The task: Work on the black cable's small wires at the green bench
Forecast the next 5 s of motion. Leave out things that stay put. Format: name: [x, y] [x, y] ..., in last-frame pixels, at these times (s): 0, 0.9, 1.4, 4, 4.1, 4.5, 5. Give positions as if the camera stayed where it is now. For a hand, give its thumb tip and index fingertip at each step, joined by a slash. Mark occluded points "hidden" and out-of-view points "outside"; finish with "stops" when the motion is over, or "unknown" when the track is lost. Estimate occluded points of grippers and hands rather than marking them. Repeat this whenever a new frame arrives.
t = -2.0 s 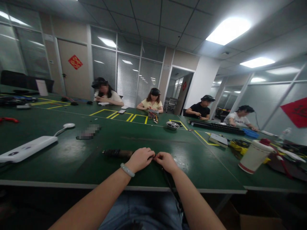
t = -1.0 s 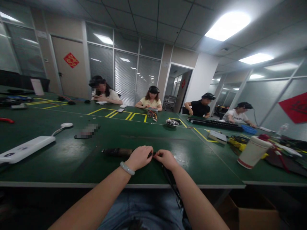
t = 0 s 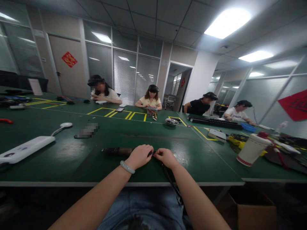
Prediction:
dark cylindrical power tool with black cable: [127, 152] [127, 152] [127, 152] [224, 160] [211, 159] [151, 154] [129, 150]
left hand: [151, 155]/[152, 154] [151, 155]/[152, 154] [151, 155]/[152, 154] [153, 157]/[156, 156] [154, 157]/[156, 154] [153, 149]/[155, 145] [148, 148]/[147, 145]
right hand: [155, 156]/[156, 157] [155, 155]/[156, 155] [154, 155]/[156, 154] [231, 161]/[231, 164] unknown

